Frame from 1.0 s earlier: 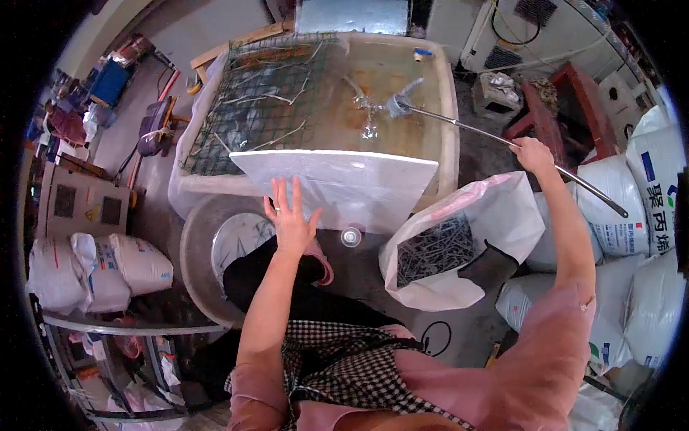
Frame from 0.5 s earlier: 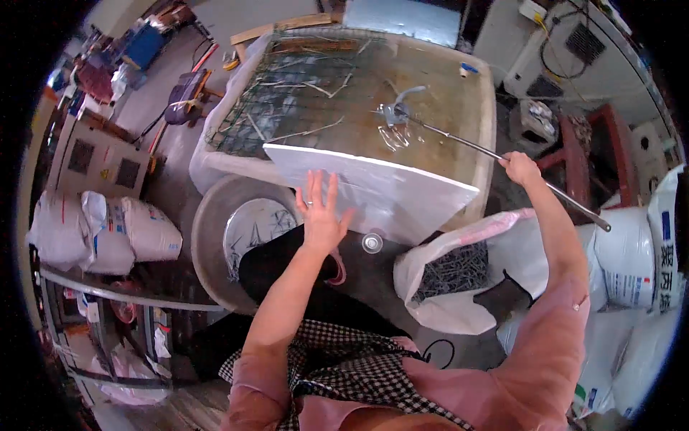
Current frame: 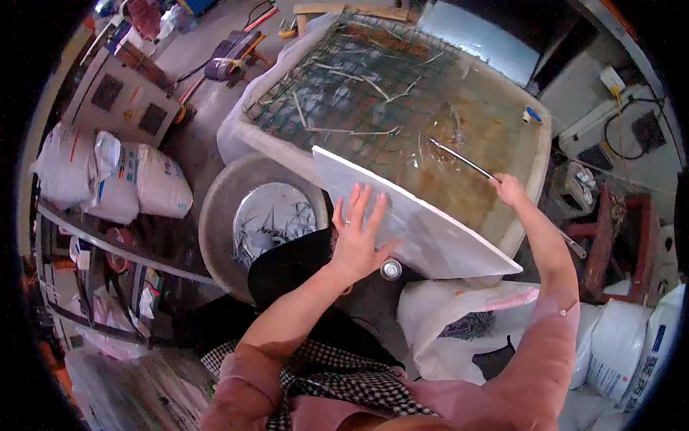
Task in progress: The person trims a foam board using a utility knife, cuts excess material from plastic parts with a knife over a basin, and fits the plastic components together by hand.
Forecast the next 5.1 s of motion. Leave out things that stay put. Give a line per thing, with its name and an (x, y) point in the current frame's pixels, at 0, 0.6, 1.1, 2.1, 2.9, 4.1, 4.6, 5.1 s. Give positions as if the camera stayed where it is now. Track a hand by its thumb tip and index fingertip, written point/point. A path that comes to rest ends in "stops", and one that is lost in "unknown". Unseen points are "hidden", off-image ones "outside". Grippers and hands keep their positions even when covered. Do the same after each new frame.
long metal rod: (497, 181) (475, 163) (530, 189) (399, 281) stops
left hand: (393, 241)/(381, 196) (406, 250)/(399, 204) (396, 245)/(387, 205) (301, 331)/(301, 320) (276, 301)/(268, 300) (288, 416)/(284, 406) (230, 351)/(221, 346) (208, 367)/(208, 373)
right hand: (492, 179)/(495, 180) (477, 165)/(477, 163) (591, 239)/(595, 235) (460, 174)/(454, 131) (304, 292)/(322, 279) (348, 411)/(348, 404) (302, 387)/(308, 380) (236, 369)/(240, 362)

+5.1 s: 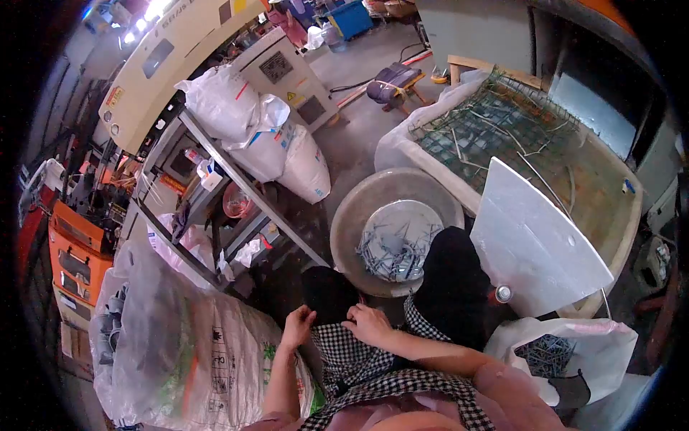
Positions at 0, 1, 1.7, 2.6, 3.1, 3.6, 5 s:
open white sack of gray plastic pieces: (560, 359) (560, 359) (560, 362) (578, 346) stops
left hand: (315, 312)/(308, 318) (494, 349)/(515, 335) (506, 357)/(530, 340) (464, 268)/(467, 243) (467, 265)/(470, 241) (450, 259)/(441, 234) (318, 280)/(317, 260)
right hand: (347, 322)/(353, 318) (563, 345)/(569, 337) (602, 327)/(609, 308) (408, 245)/(408, 211) (406, 243)/(407, 215) (400, 245)/(397, 224) (394, 258)/(383, 239)

